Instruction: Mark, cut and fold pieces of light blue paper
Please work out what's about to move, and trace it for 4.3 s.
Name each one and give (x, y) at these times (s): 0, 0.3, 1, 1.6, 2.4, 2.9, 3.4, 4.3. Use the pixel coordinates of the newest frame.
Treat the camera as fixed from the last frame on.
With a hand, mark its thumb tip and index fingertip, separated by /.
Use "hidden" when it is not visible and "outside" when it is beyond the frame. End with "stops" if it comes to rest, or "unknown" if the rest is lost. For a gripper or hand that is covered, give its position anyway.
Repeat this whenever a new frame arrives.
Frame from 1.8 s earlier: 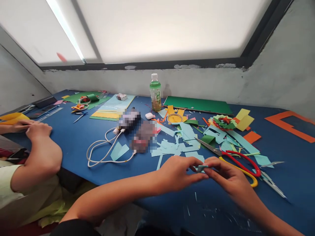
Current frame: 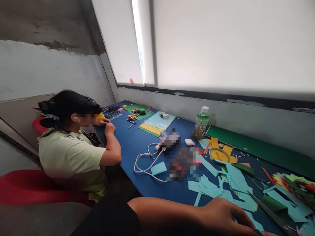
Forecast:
small folded light blue paper: hidden outside outside outside (264, 232) (261, 230) outside outside
left hand: outside/(258, 234) outside outside outside outside (265, 235)/outside outside outside

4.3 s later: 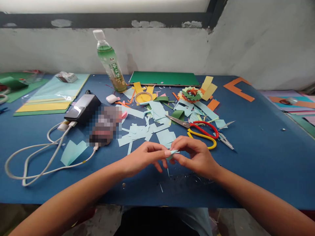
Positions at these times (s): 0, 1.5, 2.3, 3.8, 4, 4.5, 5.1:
small folded light blue paper: (173, 153) (169, 149) (168, 147) (164, 153) (166, 151) (169, 148) (169, 149)
left hand: (173, 155)/(174, 162) (164, 152)/(169, 150) (164, 153)/(168, 147) (169, 149)/(170, 149) (169, 153)/(168, 151) (167, 151)/(171, 150) (165, 152)/(170, 149)
right hand: (174, 156)/(174, 154) (170, 150)/(171, 150) (168, 146)/(170, 147) (170, 150)/(171, 156) (170, 150)/(173, 156) (169, 153)/(171, 155) (168, 152)/(167, 151)

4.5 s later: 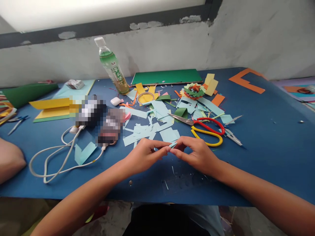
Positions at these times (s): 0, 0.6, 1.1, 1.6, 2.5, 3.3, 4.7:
small folded light blue paper: (172, 146) (172, 147) (170, 147) (170, 148) (172, 137) (169, 141) (165, 136)
left hand: (170, 149)/(174, 148) (169, 149)/(173, 147) (164, 151)/(171, 146) (164, 148)/(170, 146) (171, 145)/(171, 138) (166, 142)/(169, 138) (169, 136)/(167, 131)
right hand: (172, 150)/(174, 153) (171, 149)/(170, 148) (170, 150)/(167, 147) (169, 148)/(169, 148) (172, 139)/(173, 137) (171, 142)/(168, 144) (184, 128)/(184, 139)

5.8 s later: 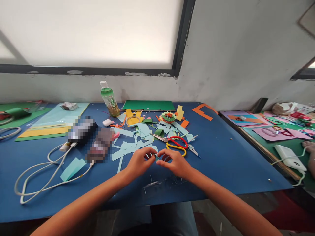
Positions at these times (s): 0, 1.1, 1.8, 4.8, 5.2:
small folded light blue paper: (157, 157) (139, 147) (140, 149) hidden hidden
left hand: (153, 156)/(157, 155) (142, 148)/(146, 147) (142, 148)/(147, 148) (71, 155)/(68, 145) (133, 128)/(133, 123)
right hand: (157, 159)/(158, 155) (169, 119)/(168, 115) (168, 117)/(169, 114) (155, 156)/(154, 154) (160, 147)/(159, 147)

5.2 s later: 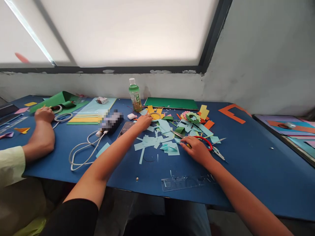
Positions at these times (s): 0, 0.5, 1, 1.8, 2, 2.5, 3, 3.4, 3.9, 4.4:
white tape roll: (155, 117) (154, 113) (182, 135) (179, 136) (177, 138) (172, 143) (178, 138) (170, 148) (180, 138) (172, 146)
left hand: (154, 121)/(154, 117) (162, 112)/(159, 115) (177, 142)/(178, 139) (173, 142)/(173, 141) (171, 140)/(174, 139) (171, 140)/(173, 136) (172, 140)/(173, 136) (175, 146)/(178, 143) (173, 144)/(174, 143) (175, 147)/(177, 145)
right hand: (181, 143)/(180, 143) (182, 142)/(180, 135) (187, 140)/(183, 146) (187, 136)/(184, 139) (184, 139)/(183, 137) (182, 143)/(180, 146) (187, 137)/(183, 142) (180, 149)/(177, 145) (189, 138)/(186, 139) (185, 144)/(181, 146)

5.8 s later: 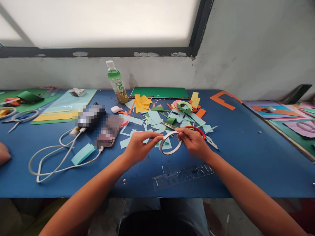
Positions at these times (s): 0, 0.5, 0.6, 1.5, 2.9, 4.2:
white tape roll: (171, 143) (165, 165) (164, 165) (164, 164) (163, 166) (159, 159)
scissors with red and yellow handles: (193, 132) (193, 132) (193, 132) (193, 132) (185, 134) (213, 163)
left hand: (162, 138)/(164, 138) (165, 143)/(166, 139) (165, 143)/(166, 141) (165, 142)/(167, 142) (176, 174)/(173, 147) (162, 169)/(169, 148)
right hand: (178, 133)/(173, 135) (164, 150)/(164, 157) (164, 150)/(163, 157) (164, 151)/(162, 156) (188, 138)/(187, 134) (207, 170)/(210, 159)

